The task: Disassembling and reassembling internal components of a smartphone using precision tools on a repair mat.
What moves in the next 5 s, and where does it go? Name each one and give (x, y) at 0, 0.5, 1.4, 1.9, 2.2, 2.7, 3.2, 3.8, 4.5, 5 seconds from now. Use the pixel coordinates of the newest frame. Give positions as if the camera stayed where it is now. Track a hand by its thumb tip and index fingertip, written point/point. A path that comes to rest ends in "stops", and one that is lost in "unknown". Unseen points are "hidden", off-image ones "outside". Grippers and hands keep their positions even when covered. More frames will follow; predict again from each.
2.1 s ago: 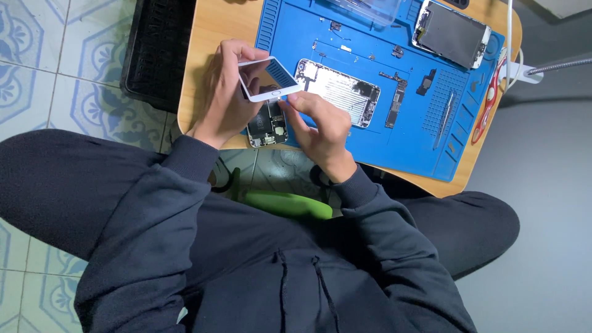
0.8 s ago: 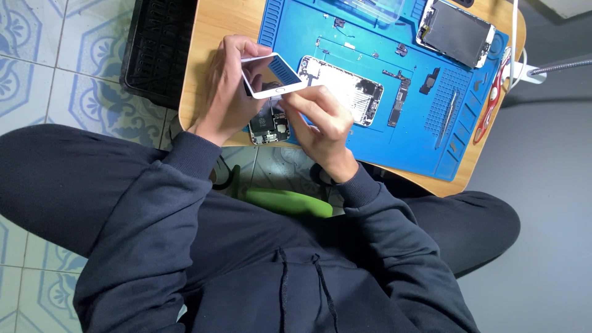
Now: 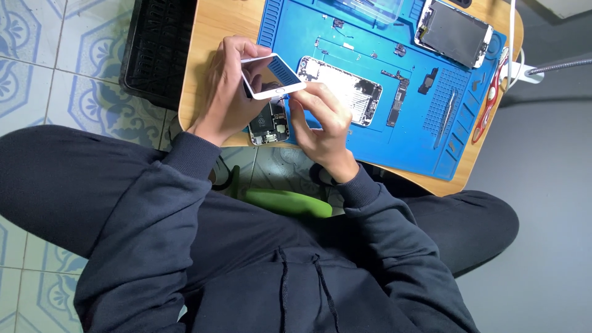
small blue screwdriver: (287, 96) (287, 95) (292, 94) (304, 88) (309, 86) hidden hidden (286, 94) (357, 80) hidden
left hand: (255, 78)/(255, 53) (255, 81)/(254, 53) (257, 79)/(254, 53) (257, 79)/(254, 52) (255, 81)/(254, 53) (257, 81)/(254, 52) (265, 80)/(253, 52) (265, 83)/(252, 52) (273, 89)/(254, 55) (282, 92)/(259, 58)
right hand: (293, 105)/(289, 88) (292, 99)/(290, 88) (296, 103)/(293, 81) (309, 94)/(309, 69) (306, 93)/(317, 66) (285, 101)/(292, 94) (286, 103)/(283, 92) (290, 102)/(288, 87) (365, 72)/(381, 74) outside

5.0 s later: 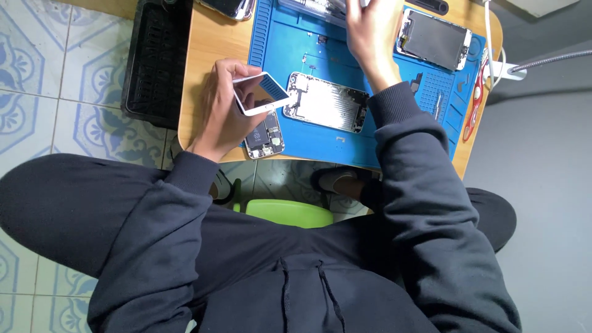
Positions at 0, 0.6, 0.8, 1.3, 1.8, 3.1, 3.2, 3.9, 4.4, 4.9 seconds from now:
small blue screwdriver: hidden hidden hidden hidden hidden (352, 143) (352, 147) (341, 153) (348, 168) (363, 176)
right hand: outside outside outside outside (337, 1)/(340, 0) (326, 142)/(326, 131) (325, 144)/(324, 135) (316, 154)/(318, 143) (317, 161)/(320, 156) (321, 177)/(328, 168)

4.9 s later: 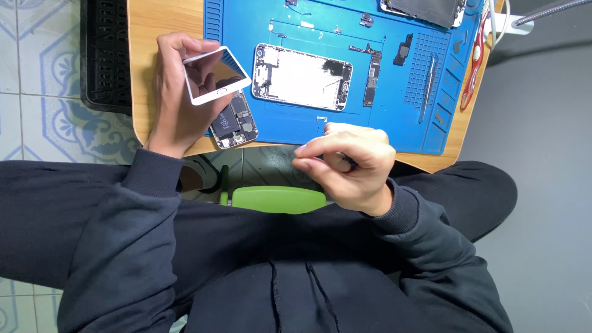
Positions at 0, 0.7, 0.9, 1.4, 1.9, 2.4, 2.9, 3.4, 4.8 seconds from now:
white smartphone with loose screen: (220, 91) (216, 94) (224, 100) (224, 101) (222, 101) (233, 101) stops
small blue screwdriver: (344, 158) (377, 81) (375, 83) (375, 82) (373, 81) (379, 90) hidden hidden (412, 114)
left hand: (235, 87)/(200, 53) (211, 84)/(195, 54) (216, 81)/(212, 70) (210, 120)/(221, 63) (220, 163)/(225, 71) (334, 84)/(340, 72) (341, 87)/(352, 87) (344, 93)/(346, 85) (338, 124)/(337, 111)
right hand: (297, 163)/(302, 153) (340, 72)/(343, 67) (338, 74)/(342, 70) (337, 75)/(341, 68) (337, 75)/(341, 68) (340, 79)/(342, 74) (352, 84)/(355, 90) (409, 87)/(409, 84) (411, 106)/(410, 106)

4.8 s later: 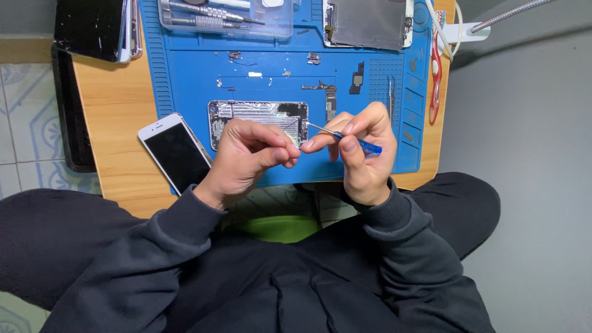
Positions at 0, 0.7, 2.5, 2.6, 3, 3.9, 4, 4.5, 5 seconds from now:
small blue screwdriver: (352, 142) (348, 148) (372, 96) (373, 95) (371, 94) (401, 116) (394, 114) (384, 128) (353, 153)
left hand: (288, 156)/(284, 144) (294, 166)/(291, 155) outside unknown
right hand: (347, 135)/(351, 133) (346, 150)/(344, 147) (370, 84)/(366, 93) (369, 84)/(366, 91) (366, 84)/(364, 90) (386, 114)/(389, 112) (380, 114)/(383, 112) (381, 122)/(374, 127) (353, 146)/(345, 149)

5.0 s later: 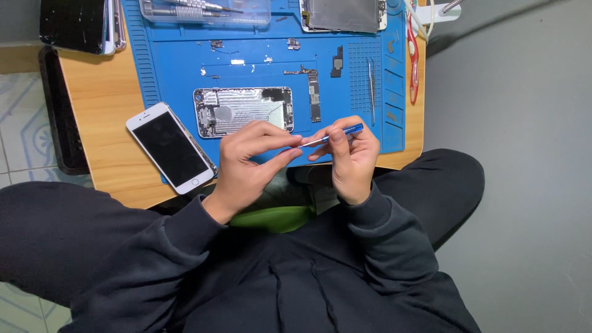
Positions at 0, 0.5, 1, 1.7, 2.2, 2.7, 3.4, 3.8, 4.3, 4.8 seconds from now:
white smartphone with loose screen: (170, 148) (170, 148) (170, 148) (170, 148) (170, 148) (170, 148) (114, 165) (110, 162) (63, 171) (91, 163)
small blue screwdriver: (336, 135) (333, 139) (333, 142) (332, 143) (332, 143) (329, 139) (311, 134) (302, 136) (286, 137) (248, 129)
left hand: (298, 150)/(300, 141) (296, 149)/(299, 147) (295, 149)/(295, 148) (295, 149)/(295, 148) (295, 152)/(293, 137) (211, 199)/(199, 110) (199, 183)/(183, 124) (197, 188)/(190, 129) (190, 182)/(181, 118) (164, 111)/(169, 104)
right hand: (336, 127)/(329, 132) (333, 131)/(327, 136) (333, 138)/(330, 141) (331, 138)/(327, 141) (331, 137)/(328, 141) (325, 139)/(326, 134) (305, 135)/(309, 129) (296, 137)/(301, 132) (278, 140)/(281, 132) (239, 132)/(239, 106)

